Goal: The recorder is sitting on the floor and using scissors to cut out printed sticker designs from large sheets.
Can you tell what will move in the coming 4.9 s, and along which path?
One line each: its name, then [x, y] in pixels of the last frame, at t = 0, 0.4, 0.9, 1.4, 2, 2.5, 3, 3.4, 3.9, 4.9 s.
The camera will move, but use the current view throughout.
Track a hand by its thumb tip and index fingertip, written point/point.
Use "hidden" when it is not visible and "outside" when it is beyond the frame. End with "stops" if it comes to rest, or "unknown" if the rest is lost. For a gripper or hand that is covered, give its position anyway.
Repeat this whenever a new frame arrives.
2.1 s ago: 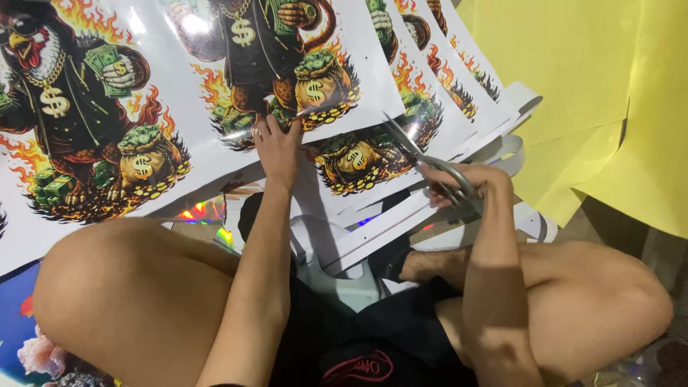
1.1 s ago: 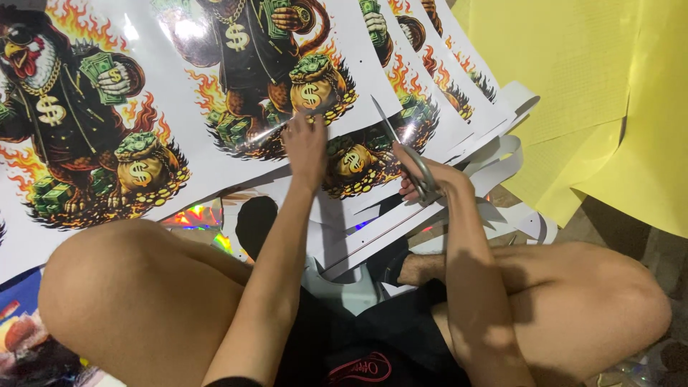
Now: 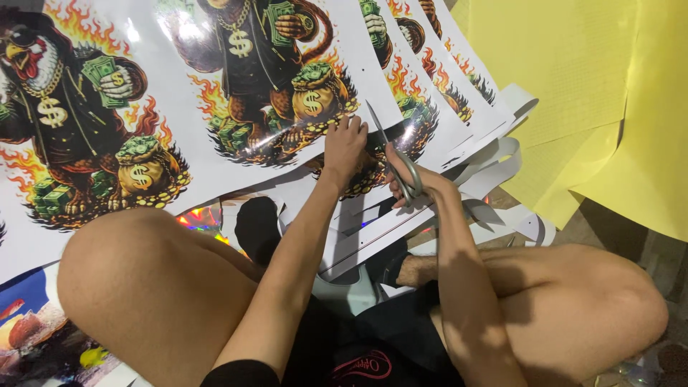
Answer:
large metal scissors: [393, 156] [390, 155] [387, 151] [383, 146] [382, 139] [384, 132] [384, 125] [389, 129] [389, 127] [405, 115]
large sticker sheet with monkey and rooster designs: [177, 105] [176, 109] [180, 111] [187, 116] [187, 121] [189, 125] [189, 123] [192, 127] [192, 130] [202, 147]
left hand: [358, 139]/[361, 126] [356, 157]/[363, 130] [359, 157]/[364, 134] [362, 162]/[364, 153] [364, 174]/[365, 166] [368, 187]/[370, 178] [377, 168]/[377, 166] [383, 172]/[383, 169] [386, 189]/[386, 182] [381, 243]/[383, 237]
right hand: [389, 144]/[393, 182] [382, 140]/[388, 173] [378, 137]/[386, 171] [377, 134]/[372, 156] [376, 130]/[375, 152] [376, 123]/[379, 141] [378, 116]/[380, 137] [382, 121]/[380, 136] [381, 120]/[380, 141] [400, 105]/[390, 119]

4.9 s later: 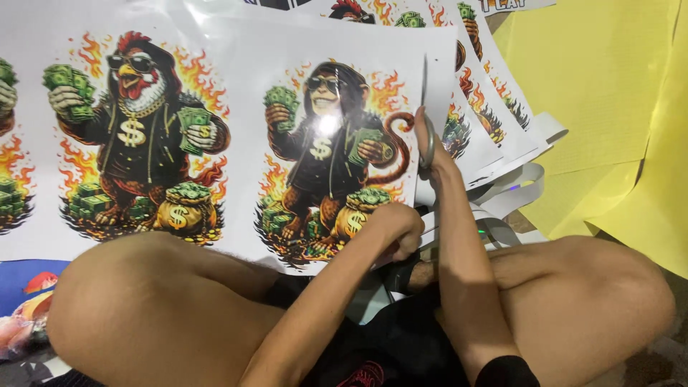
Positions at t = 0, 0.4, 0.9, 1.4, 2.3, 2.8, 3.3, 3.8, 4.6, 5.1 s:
large metal scissors: [426, 116] [435, 109] [444, 96] [494, 89] [615, 167] [467, 139] [410, 119] [412, 197] [391, 188] [389, 187]
large sticker sheet with monkey and rooster designs: [215, 134] [218, 137] [222, 142] [234, 134] [416, 99] [332, 81] [273, 76] [245, 79] [243, 83] [241, 85]
left hand: [390, 247]/[392, 241] [389, 266]/[386, 265] [391, 278]/[387, 277] [408, 268]/[398, 260] [348, 167]/[328, 172] [336, 91]/[303, 61] [339, 150]/[351, 131] [334, 156]/[340, 138] [332, 156]/[333, 137] [355, 156]/[354, 142]
right hand: [422, 107]/[409, 119] [431, 100]/[428, 117] [436, 87]/[432, 95] [457, 99]/[450, 98] [593, 144]/[580, 144] [437, 143]/[437, 154] [401, 122]/[390, 144] [414, 192]/[416, 220] [391, 178]/[389, 215] [389, 173]/[383, 213]

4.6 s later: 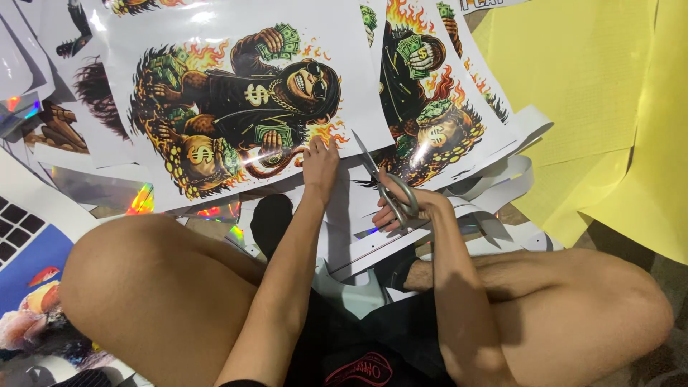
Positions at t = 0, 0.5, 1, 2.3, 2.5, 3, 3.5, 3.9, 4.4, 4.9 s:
large metal scissors: [385, 181] [383, 180] [384, 175] [373, 149] [373, 152] [370, 143] [376, 157] [373, 161] stops
large sticker sheet with monkey and rooster designs: [242, 86] [240, 88] [242, 85] [252, 102] [251, 103] [250, 106] [247, 110] [249, 112] stops
left hand: [328, 155]/[328, 136] [350, 154]/[349, 140] [349, 158]/[349, 147] [366, 170]/[354, 165] [365, 169]/[353, 165] [366, 171]/[355, 167] [348, 162]/[348, 156] [355, 156]/[353, 155] [348, 157]/[351, 153] [353, 158]/[357, 156]
right hand: [383, 169]/[384, 207] [382, 165]/[378, 205] [377, 164]/[383, 198] [371, 139]/[369, 174] [371, 139]/[368, 172] [370, 135]/[365, 167] [376, 146]/[376, 184] [368, 154]/[369, 190] [378, 156]/[373, 195] [376, 159]/[373, 194]

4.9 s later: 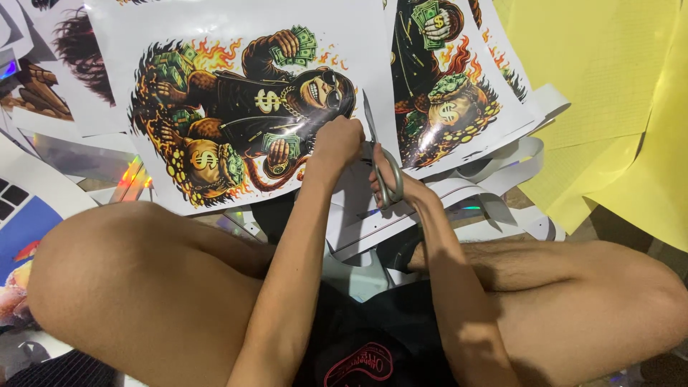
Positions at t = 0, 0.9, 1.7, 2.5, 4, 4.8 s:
large metal scissors: [378, 148] [375, 152] [378, 131] [377, 116] [384, 116] [384, 101]
large sticker sheet with monkey and rooster designs: [247, 91] [249, 92] [254, 97] [260, 109] [268, 109] [270, 107]
left hand: [354, 143]/[358, 140] [357, 136]/[355, 135] [356, 156]/[358, 148] [356, 187]/[349, 180] [371, 134]/[370, 138] [371, 154]/[371, 150]
right hand: [379, 145]/[374, 181] [368, 149]/[372, 182] [376, 128]/[367, 149] [371, 109]/[370, 133] [380, 117]/[375, 142] [380, 97]/[372, 113]

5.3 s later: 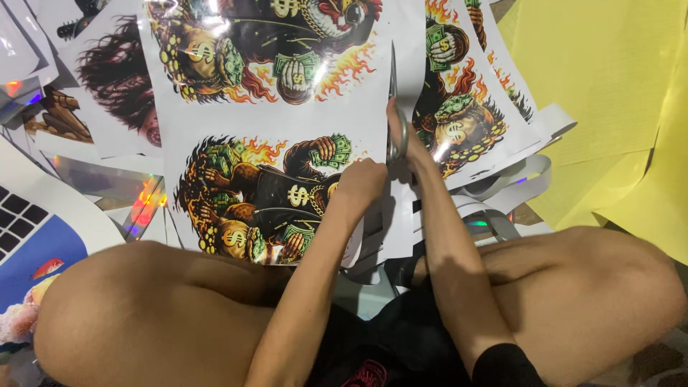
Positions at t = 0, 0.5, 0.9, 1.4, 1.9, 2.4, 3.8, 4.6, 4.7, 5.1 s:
large metal scissors: [396, 103] [403, 90] [402, 94] [400, 100] [404, 107] [406, 118] [419, 111] [431, 110] stops
large sticker sheet with monkey and rooster designs: [279, 124] [284, 124] [273, 113] [283, 121] [286, 114] [285, 111] [306, 113] [314, 121] [314, 124] [317, 126]
left hand: [374, 179]/[375, 179] [369, 198]/[373, 189] [316, 148]/[316, 152] [382, 145]/[373, 123] [377, 176]/[364, 174] [387, 160]/[390, 162] [384, 211]/[374, 200] [391, 170]/[396, 168] [391, 170]/[394, 168] [387, 172]/[389, 171]
right hand: [391, 97]/[379, 126] [402, 85]/[386, 98] [394, 90]/[386, 121] [394, 94]/[386, 129] [400, 96]/[385, 111] [401, 108]/[388, 139] [415, 98]/[409, 109] [428, 97]/[400, 102] [431, 96]/[403, 100] [433, 95]/[412, 100]

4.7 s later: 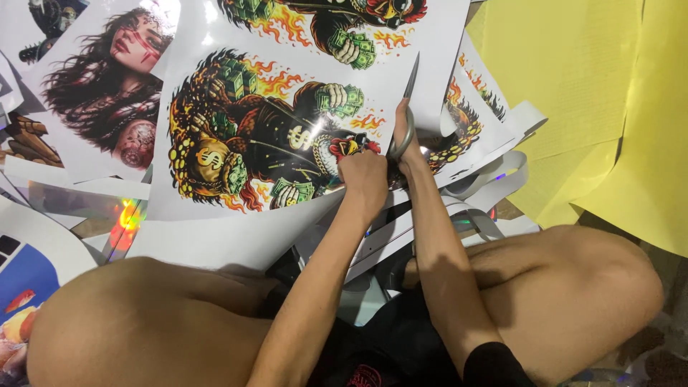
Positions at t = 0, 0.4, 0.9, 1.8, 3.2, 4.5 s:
large metal scissors: [407, 111] [412, 110] [419, 102] [442, 86] [516, 87] [514, 82]
large sticker sheet with monkey and rooster designs: [292, 131] [296, 133] [300, 134] [307, 137] [333, 125] [309, 51]
left hand: [372, 172]/[375, 171] [369, 174]/[371, 174] [373, 170]/[376, 170] [376, 196]/[376, 194] [385, 161]/[388, 159] [254, 126]/[262, 130]
right hand: [407, 97]/[380, 102] [409, 96]/[389, 101] [421, 87]/[398, 103] [448, 67]/[421, 99] [529, 57]/[497, 62] [505, 60]/[489, 56]

